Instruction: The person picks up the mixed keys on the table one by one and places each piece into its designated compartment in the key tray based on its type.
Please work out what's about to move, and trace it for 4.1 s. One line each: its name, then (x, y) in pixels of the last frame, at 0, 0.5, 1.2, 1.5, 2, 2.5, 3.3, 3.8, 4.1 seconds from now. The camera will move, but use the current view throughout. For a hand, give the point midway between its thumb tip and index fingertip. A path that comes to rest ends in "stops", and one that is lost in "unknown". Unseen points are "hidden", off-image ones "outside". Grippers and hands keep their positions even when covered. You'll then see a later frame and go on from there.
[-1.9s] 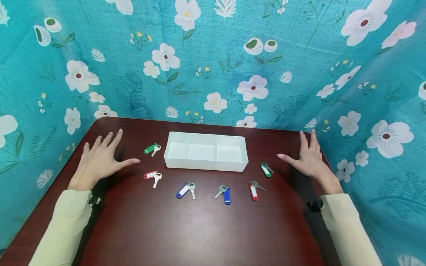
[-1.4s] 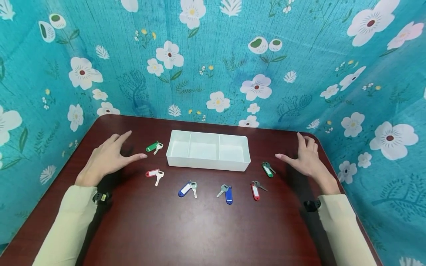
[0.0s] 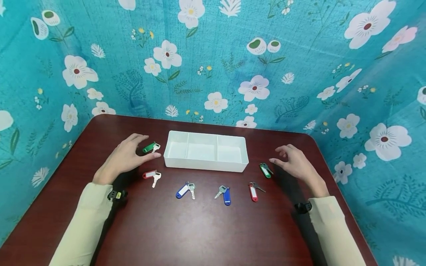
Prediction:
left hand: (156, 145) (160, 144) (166, 143) (170, 145) (174, 145) (179, 143) (183, 143) unknown
right hand: (278, 157) (275, 158) (269, 159) (269, 160) (268, 162) (267, 164) (264, 162) stops

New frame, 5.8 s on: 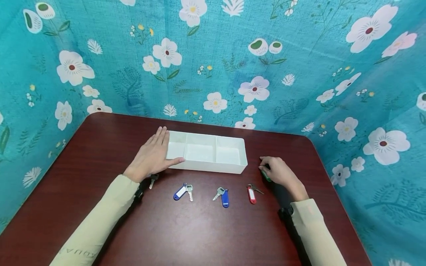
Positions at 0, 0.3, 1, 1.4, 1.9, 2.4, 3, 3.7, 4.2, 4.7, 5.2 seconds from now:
key with green tag: (266, 174) (265, 173) (264, 171) (261, 169) (258, 165) (256, 164) (255, 163) (253, 161) (251, 158) (248, 155) (245, 151)
right hand: (265, 168) (264, 167) (265, 165) (266, 164) (264, 162) (264, 161) (263, 160) (261, 157) (258, 154) (255, 150) (251, 146)

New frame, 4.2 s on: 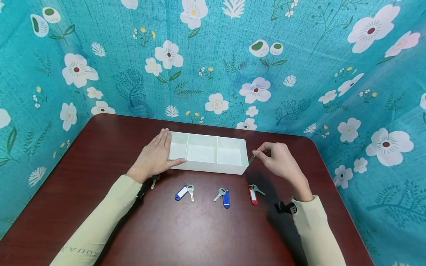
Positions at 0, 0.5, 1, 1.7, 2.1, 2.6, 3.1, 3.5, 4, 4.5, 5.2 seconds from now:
key with green tag: (252, 159) (248, 155) (245, 152) (245, 149) (241, 148) (239, 146) (235, 145) (237, 144) (236, 142) (232, 142) (230, 142)
right hand: (258, 155) (256, 151) (252, 147) (251, 145) (248, 143) (244, 141) (241, 141) (242, 139) (240, 137) (238, 138) (235, 138)

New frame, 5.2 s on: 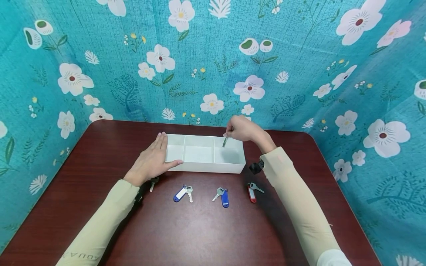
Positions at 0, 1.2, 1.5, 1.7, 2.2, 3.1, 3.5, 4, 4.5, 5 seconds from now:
key with green tag: (225, 141) (224, 146) (224, 147) (223, 147) (221, 147) (218, 148) (219, 152) stops

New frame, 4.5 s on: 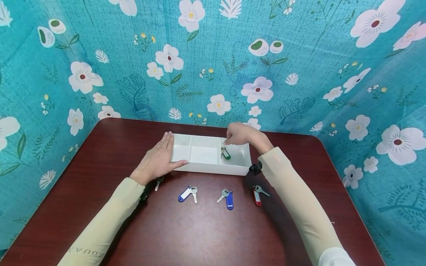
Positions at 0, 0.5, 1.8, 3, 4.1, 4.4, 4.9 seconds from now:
right hand: (232, 143) (234, 147) (238, 154) (246, 160) (255, 177) (257, 182) (258, 187)

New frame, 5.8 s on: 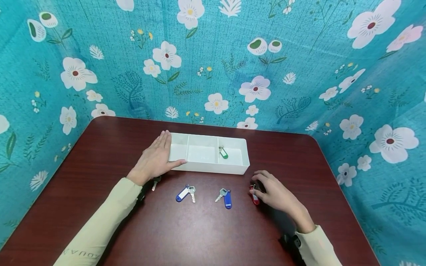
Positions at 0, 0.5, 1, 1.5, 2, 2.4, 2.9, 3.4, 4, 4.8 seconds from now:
key with red tag: (255, 195) (255, 195) (256, 195) (255, 195) (255, 195) (255, 195) (255, 196) (255, 196) (254, 193) (251, 181)
right hand: (255, 186) (256, 185) (256, 186) (256, 186) (256, 186) (257, 186) (258, 187) (257, 188) (258, 186) (258, 178)

